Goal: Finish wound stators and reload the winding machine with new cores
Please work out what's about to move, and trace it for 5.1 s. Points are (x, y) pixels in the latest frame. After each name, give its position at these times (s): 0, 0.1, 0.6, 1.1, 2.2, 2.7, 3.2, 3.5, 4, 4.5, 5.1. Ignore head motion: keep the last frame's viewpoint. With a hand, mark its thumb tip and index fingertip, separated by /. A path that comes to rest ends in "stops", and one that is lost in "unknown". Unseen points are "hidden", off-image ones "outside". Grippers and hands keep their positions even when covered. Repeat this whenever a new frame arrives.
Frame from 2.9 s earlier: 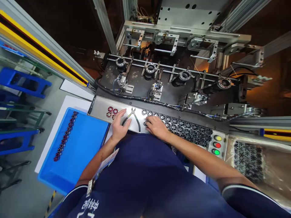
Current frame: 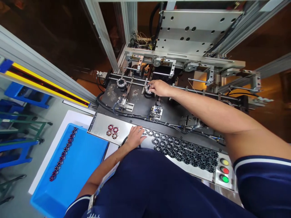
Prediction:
bare grey stator core: (144, 131) (144, 131) (133, 128) (143, 165) (183, 97) stops
bare grey stator core: hidden hidden hidden hidden (155, 148) (153, 148) (148, 141) (156, 161) (167, 173) (237, 107) (225, 103)
left hand: (145, 136)/(144, 132) (146, 135)/(144, 133) (135, 130)/(135, 126) (142, 172)/(137, 150) (152, 154)/(154, 149) (154, 151)/(154, 149) (147, 146)/(149, 136) (155, 167)/(152, 150) (159, 169)/(168, 162) (138, 144)/(135, 128) (134, 137)/(130, 126)
right hand: (147, 89)/(148, 90) (152, 89)/(148, 88) (152, 91)/(145, 85) (146, 165)/(139, 161) (187, 96)/(184, 98) (184, 97)/(182, 100) (180, 98)/(176, 93) (157, 169)/(145, 154) (174, 173)/(166, 176) (231, 108)/(220, 110) (222, 102)/(221, 103)

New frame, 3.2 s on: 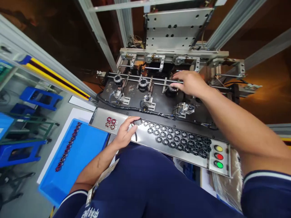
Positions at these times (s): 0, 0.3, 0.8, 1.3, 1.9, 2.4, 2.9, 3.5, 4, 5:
bare grey stator core: (137, 122) (139, 129) (146, 138) (206, 87) (209, 91) (207, 92) (210, 92) hidden hidden hidden
left hand: (136, 126)/(138, 119) (137, 134)/(137, 124) (144, 141)/(149, 132) (129, 126)/(127, 112) (128, 123)/(124, 115) (126, 123)/(124, 117) (127, 124)/(126, 119) (126, 126)/(125, 121) (131, 105)/(132, 99) (115, 82)/(117, 74)
right hand: (166, 86)/(164, 83) (140, 137)/(130, 125) (152, 138)/(147, 142) (208, 89)/(200, 92) (210, 91)/(210, 91) (208, 89)/(209, 93) (217, 102)/(210, 90) (199, 92)/(183, 83) (189, 93)/(171, 89) (187, 86)/(176, 77)

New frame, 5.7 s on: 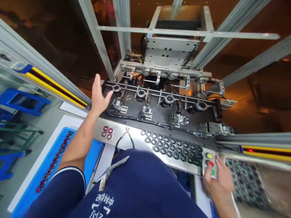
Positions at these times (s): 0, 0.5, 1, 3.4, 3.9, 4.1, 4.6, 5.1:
left hand: (113, 92)/(102, 75) (102, 126)/(94, 120) (104, 125)/(99, 121) (107, 126)/(104, 124) (107, 125)/(104, 123) (106, 126)/(104, 124) stops
right hand: (207, 164)/(219, 156) (200, 175)/(215, 169) (206, 171)/(210, 167) unknown

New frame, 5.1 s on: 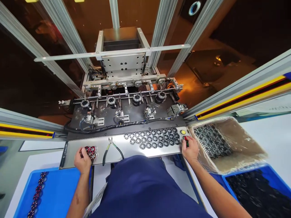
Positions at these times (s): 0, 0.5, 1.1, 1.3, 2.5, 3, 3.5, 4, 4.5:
right hand: (183, 140)/(183, 137) (182, 140)/(183, 139) (181, 141)/(184, 141) (181, 141)/(182, 140) (182, 140)/(184, 138) (182, 140)/(183, 139) (182, 140)/(183, 139) (181, 141)/(183, 138) (181, 147)/(180, 140)

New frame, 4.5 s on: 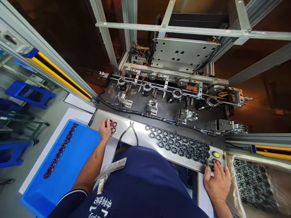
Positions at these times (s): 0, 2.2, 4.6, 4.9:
left hand: (108, 119)/(108, 118) (123, 90)/(124, 83) (144, 98)/(150, 87) (144, 98)/(150, 87)
right hand: (207, 166)/(208, 160) (123, 78)/(125, 78) (153, 85)/(154, 84) (194, 88)/(193, 91)

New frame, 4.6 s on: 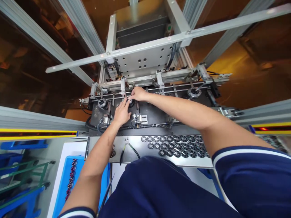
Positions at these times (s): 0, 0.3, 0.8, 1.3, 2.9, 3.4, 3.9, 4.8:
left hand: (130, 112)/(130, 99) (129, 112)/(131, 99) (152, 112)/(151, 103) (159, 108)/(162, 96) (184, 104)/(200, 91) (185, 105)/(199, 91) (185, 105)/(199, 91) (95, 161)/(94, 157)
right hand: (131, 100)/(132, 97) (171, 89)/(172, 91) (164, 97)/(165, 96) (159, 90)/(163, 86) unknown

